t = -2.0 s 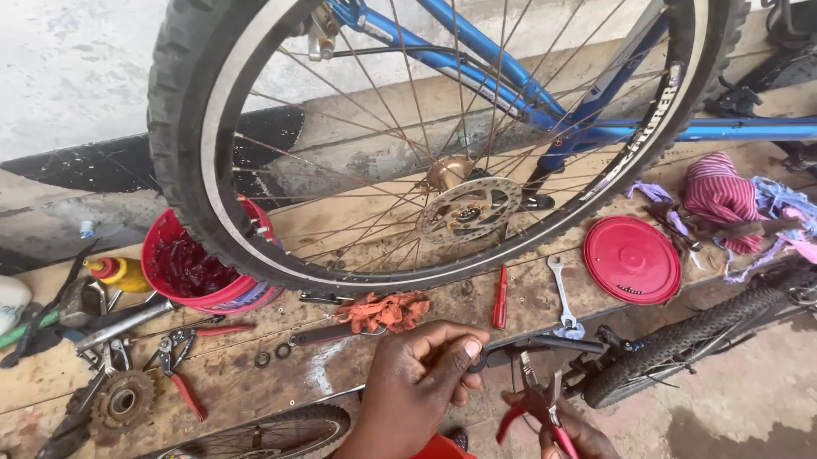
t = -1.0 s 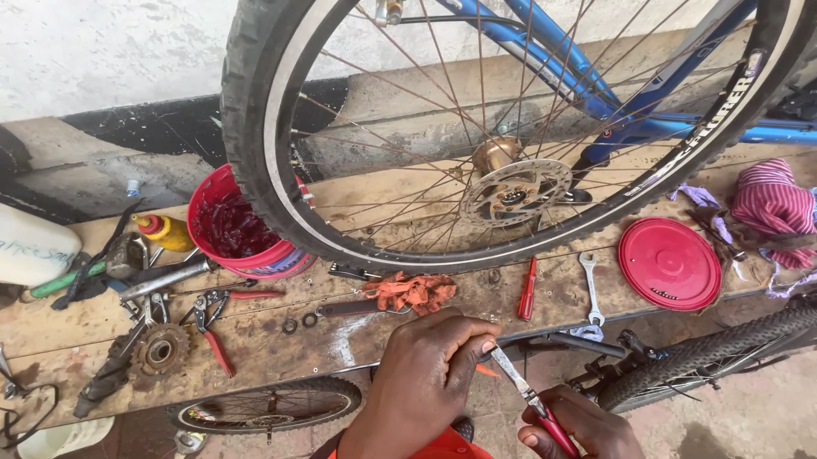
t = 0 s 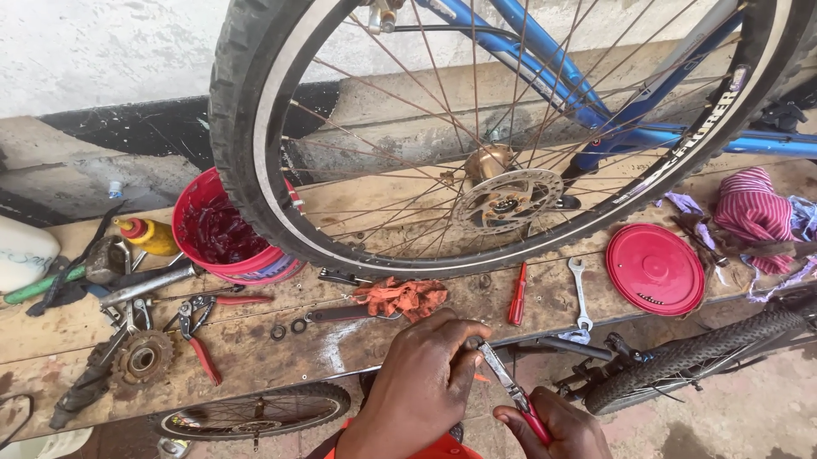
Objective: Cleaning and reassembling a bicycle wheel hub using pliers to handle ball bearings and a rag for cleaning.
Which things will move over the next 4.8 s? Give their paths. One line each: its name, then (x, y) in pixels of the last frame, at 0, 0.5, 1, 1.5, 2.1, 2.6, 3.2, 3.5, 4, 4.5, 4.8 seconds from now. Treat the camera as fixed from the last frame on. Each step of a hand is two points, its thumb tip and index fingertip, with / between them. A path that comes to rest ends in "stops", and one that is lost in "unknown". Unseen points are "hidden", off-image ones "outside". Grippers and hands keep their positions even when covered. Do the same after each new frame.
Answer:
red-handled pliers: (523, 404) (531, 408) (540, 407) (538, 413) (534, 420) (533, 423) (529, 423) (525, 425) stops
small metal hub ring: (475, 343) (481, 344) (488, 350) (482, 358) (476, 363) (479, 365) (480, 363) (477, 363) (477, 358) (476, 364) (472, 367)
left hand: (471, 353)/(488, 336) (479, 350)/(497, 337) (478, 351)/(504, 328) (470, 356)/(484, 345) (464, 356)/(483, 347) (473, 360)/(491, 349) (474, 357)/(495, 349) (469, 360)/(490, 356) (461, 357)/(490, 336) (465, 362)/(490, 347) (461, 365)/(488, 357)
right hand: (501, 412)/(541, 431) (510, 423)/(535, 439) (515, 428)/(524, 425) (514, 437)/(537, 441) (506, 439)/(545, 444) (511, 444)/(545, 446) (509, 440)/(547, 453) (501, 437)/outside (503, 444)/outside (501, 442)/outside (498, 442)/outside

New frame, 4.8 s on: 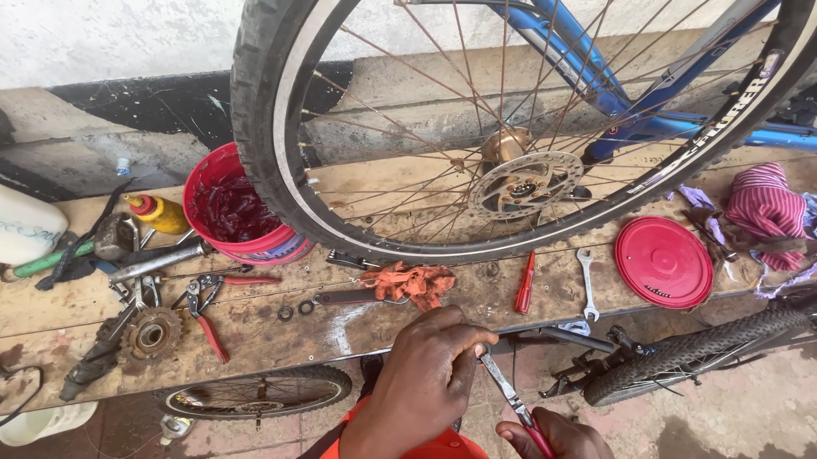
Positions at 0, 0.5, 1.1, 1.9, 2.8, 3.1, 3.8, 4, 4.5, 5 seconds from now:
red-handled pliers: (525, 414) (536, 407) (533, 426) (531, 416) (430, 314) (436, 313) (448, 310) stops
small metal hub ring: (483, 349) (488, 347) (486, 366) (478, 362) hidden hidden hidden hidden (673, 260) (673, 260)
left hand: (471, 347)/(498, 341) (470, 337)/(489, 332) (490, 376)/(495, 371) (484, 348)/(486, 353) (404, 302)/(405, 308) (470, 294)/(473, 296) (469, 282)/(470, 310) (439, 290)/(443, 288) (429, 297)/(427, 271) (416, 313)/(417, 293)
right hand: (501, 426)/(541, 449) (512, 430)/(524, 428) (501, 454)/(501, 446) (504, 446)/(503, 451) (427, 296)/(432, 290) (477, 296)/(483, 299) (676, 269)/(670, 260) (675, 251)/(665, 248) (538, 274)/(535, 271) (526, 294)/(523, 285)

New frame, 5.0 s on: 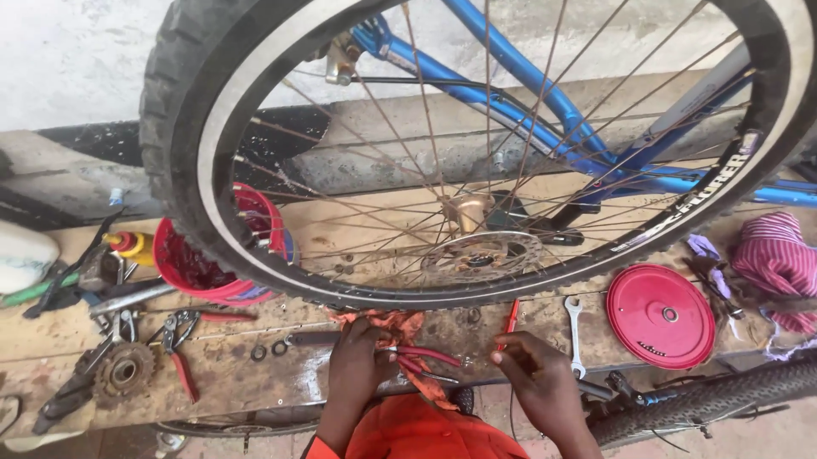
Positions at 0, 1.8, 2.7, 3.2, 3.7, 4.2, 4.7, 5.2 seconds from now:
red-handled pliers: (412, 358) (422, 344) (431, 378) stops
orange rag: (389, 330) (211, 342) (269, 363) (269, 363) (269, 363) (269, 363) (259, 344) (252, 343)
left hand: (388, 360)/(390, 339) (154, 312)/(162, 318) (406, 316)/(431, 312) (421, 329)/(442, 337) (415, 332)/(435, 340) (418, 330)/(437, 342) (329, 347)/(309, 328) (337, 331)/(327, 322)
right hand: (493, 357)/(492, 345) (453, 349)/(450, 332) (460, 325)/(486, 274) (450, 326)/(482, 275) (449, 326)/(471, 290) (466, 331)/(477, 311) (434, 396)/(428, 373) (363, 353)/(353, 338)

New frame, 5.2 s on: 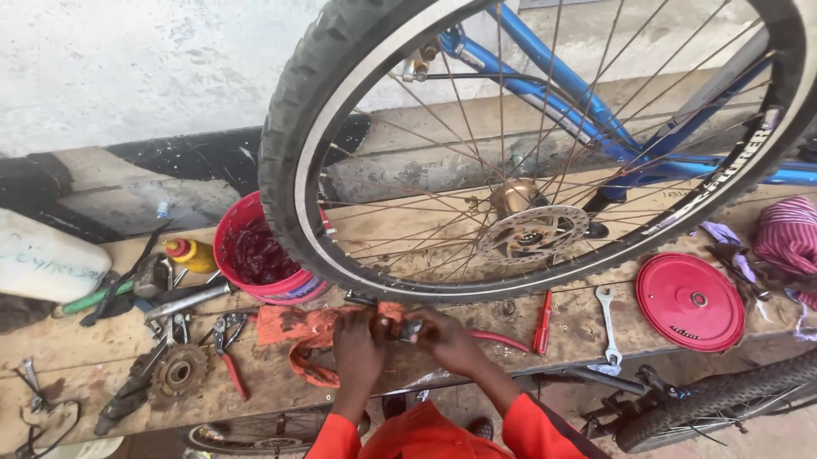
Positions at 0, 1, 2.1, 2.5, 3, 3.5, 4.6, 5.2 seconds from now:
orange rag: (313, 331) (361, 335) (371, 343) (371, 343) (371, 343) (371, 343) (380, 337) (392, 331)
red-handled screwdriver: (546, 307) (550, 305) (623, 334) (600, 326) (633, 309) (607, 302) (596, 384) (594, 371)
left hand: (383, 323)/(373, 316) (393, 321)/(410, 318) (467, 271)/(507, 281) (492, 267)/(533, 275) (497, 272)/(538, 274) (501, 272)/(541, 271) (411, 334)/(411, 327) (436, 343)/(433, 356)
right hand: (413, 339)/(402, 326) (544, 335)/(560, 312) (651, 407)/(661, 370) (584, 383)/(617, 369) (687, 357)/(687, 343) (673, 329)/(648, 322) (672, 412)/(643, 403) (669, 394)/(642, 384)

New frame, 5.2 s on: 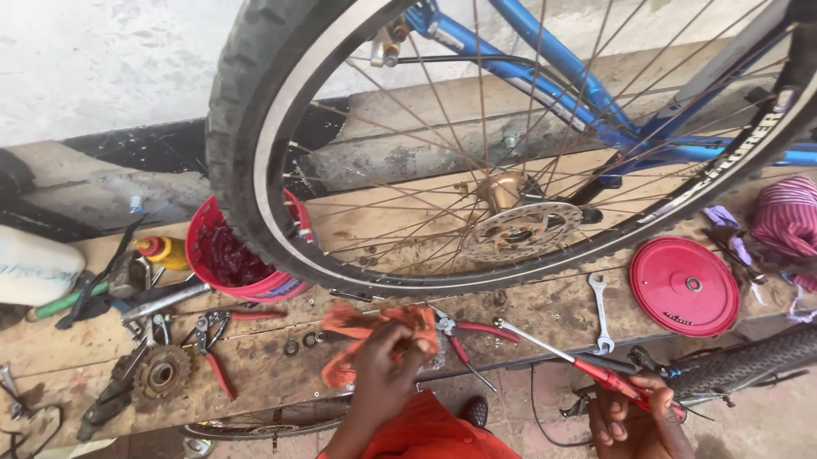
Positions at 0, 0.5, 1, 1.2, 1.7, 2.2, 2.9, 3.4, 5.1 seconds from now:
orange rag: (377, 333) (401, 329) (402, 325) (396, 324) (407, 325) (402, 335) (296, 354) (326, 352) (451, 335)
red-handled screwdriver: (588, 368) (601, 368) (581, 369) (577, 369) (581, 376) (571, 369) (574, 363) (575, 364) (611, 364)
left hand: (424, 342)/(422, 354) (361, 320)/(362, 282) (332, 337)/(361, 339) (340, 335)/(317, 335) (356, 337)/(347, 348) (357, 352)/(353, 352) (283, 372)/(249, 361) (295, 359)/(306, 307) (449, 291)/(468, 311)
right hand: (666, 394)/(638, 384) (686, 396)/(651, 384) (664, 386)/(630, 379) (658, 384)/(624, 379) (668, 394)/(631, 386) (654, 384)/(622, 380) (656, 372)/(621, 364) (659, 375)/(625, 369) (661, 410)/(649, 415)

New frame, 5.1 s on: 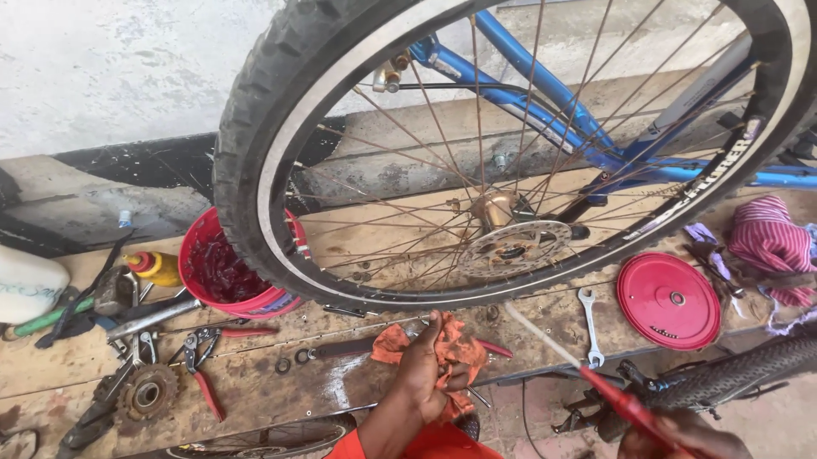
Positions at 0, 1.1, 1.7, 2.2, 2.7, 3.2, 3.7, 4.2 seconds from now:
orange rag: (440, 353) (467, 357) (472, 362) (471, 356) (468, 346) (460, 348) (461, 350) (464, 354)
red-handled screwdriver: (596, 380) (597, 344) (590, 328) (575, 329) (564, 325) (560, 331) stops
left hand: (437, 309)/(457, 329) (454, 302)/(477, 322) (453, 310)/(478, 320) (447, 302)/(475, 317) (443, 300)/(485, 302) (436, 298)/(475, 305) (435, 301)/(476, 309) (441, 305)/(477, 314)
right hand: (646, 425)/(634, 431) (644, 414)/(638, 382) (650, 386)/(626, 357) (630, 383)/(612, 361) (621, 369)/(597, 352) (616, 383)/(594, 359) (613, 393)/(594, 369) (604, 388)/(591, 369)

